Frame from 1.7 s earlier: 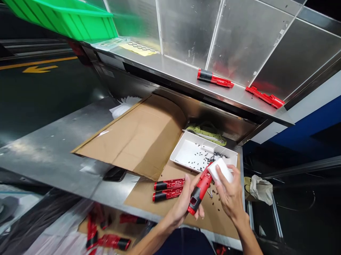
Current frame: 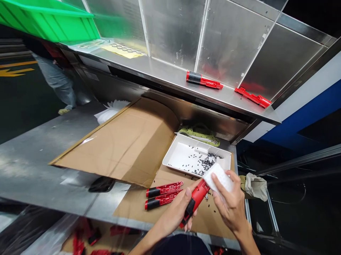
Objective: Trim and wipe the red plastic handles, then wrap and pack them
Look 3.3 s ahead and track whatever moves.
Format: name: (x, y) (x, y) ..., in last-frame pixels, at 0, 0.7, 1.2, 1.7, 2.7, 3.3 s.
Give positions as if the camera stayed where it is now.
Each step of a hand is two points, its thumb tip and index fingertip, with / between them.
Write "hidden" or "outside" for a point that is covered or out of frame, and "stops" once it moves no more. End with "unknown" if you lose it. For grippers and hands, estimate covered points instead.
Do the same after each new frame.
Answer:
red and black plastic handle: (196, 199) (194, 193) (190, 195) (187, 213) outside outside
white sponge block: (218, 178) (214, 176) (229, 172) (216, 209) (205, 253) outside
left hand: (193, 186)/(204, 180) (193, 191)/(199, 178) (182, 180)/(199, 183) unknown
right hand: (220, 187)/(215, 172) (214, 184)/(212, 169) (225, 184)/(227, 167) (221, 220)/(207, 205) outside outside

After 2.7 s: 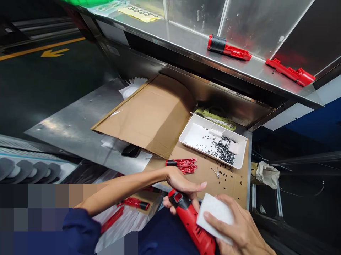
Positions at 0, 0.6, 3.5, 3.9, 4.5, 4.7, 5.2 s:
red and black plastic handle: (192, 223) (190, 226) (186, 224) (188, 222) (195, 201) (194, 196) (200, 183)
white sponge block: (215, 217) (219, 229) hidden (220, 229) (250, 199) (250, 200) (233, 170)
left hand: (208, 195)/(222, 188) (207, 206)/(220, 204) (205, 197)/(200, 236) (205, 196)/(198, 235) (195, 174)/(204, 199) (194, 170)/(203, 197) (192, 163)/(210, 185)
right hand: (217, 234)/(205, 216) (225, 247)/(213, 224) unknown

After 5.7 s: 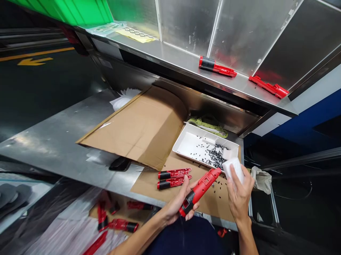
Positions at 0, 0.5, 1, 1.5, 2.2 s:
red and black plastic handle: (200, 191) (198, 189) (194, 182) (191, 180) (197, 188)
white sponge block: (234, 171) (223, 177) (239, 171) (234, 172) (235, 159)
left hand: (187, 174)/(206, 182) (190, 171)/(205, 176) (176, 167)/(198, 168) (188, 174)/(199, 187) (193, 193)/(193, 165)
right hand: (228, 181)/(228, 167) (223, 184)/(214, 173) (236, 176)/(237, 165) (232, 177)/(234, 166) (232, 164)/(234, 154)

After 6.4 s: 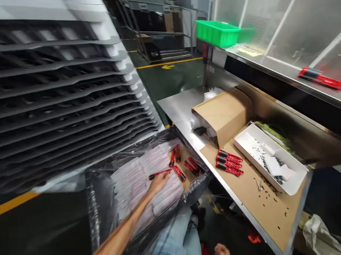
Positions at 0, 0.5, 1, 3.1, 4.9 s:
folded brown cardboard cover: (224, 115) (224, 115) (224, 115) (225, 117) (199, 99)
stack of white foam sleeves: (212, 94) (212, 94) (212, 94) (211, 99) (236, 122)
right hand: (216, 234)/(217, 237) (194, 161)/(195, 165) (197, 130)/(205, 127) (207, 99)/(210, 98) (201, 117)/(204, 119)

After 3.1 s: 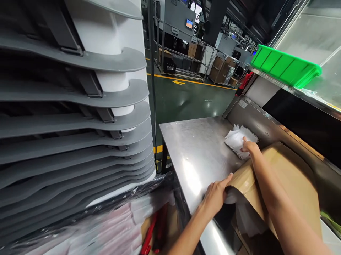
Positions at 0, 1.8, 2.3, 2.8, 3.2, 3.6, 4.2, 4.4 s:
folded brown cardboard cover: (282, 191) (231, 140) stops
stack of white foam sleeves: (240, 140) (290, 197) stops
white foam sleeve: hidden hidden outside outside (174, 254) outside (127, 249) (134, 241)
red and black plastic handle: (192, 254) (192, 254) (192, 254) (192, 254) hidden hidden hidden outside
left hand: (221, 193)/(232, 174) (219, 232)/(216, 220) outside outside outside outside (126, 242)/(140, 236) (133, 238)/(144, 232)
right hand: (238, 141)/(242, 140) (240, 181)/(241, 183) outside outside outside outside unknown

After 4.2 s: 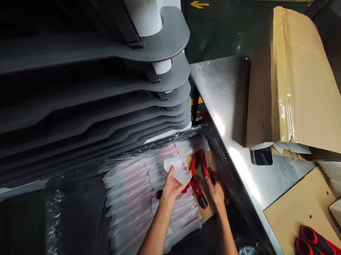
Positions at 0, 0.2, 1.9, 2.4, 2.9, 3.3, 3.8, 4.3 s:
white foam sleeve: (177, 171) (181, 167) hidden (199, 154) stops
red and black plastic handle: (192, 166) (192, 166) (179, 170) (176, 184) (187, 178) (198, 173) stops
white foam sleeve: hidden hidden hidden hidden hidden (290, 149) (268, 177) (215, 198)
left hand: (175, 165)/(184, 163) (179, 163)/(186, 162) (182, 174)/(176, 169) (176, 191)/(175, 185) unknown

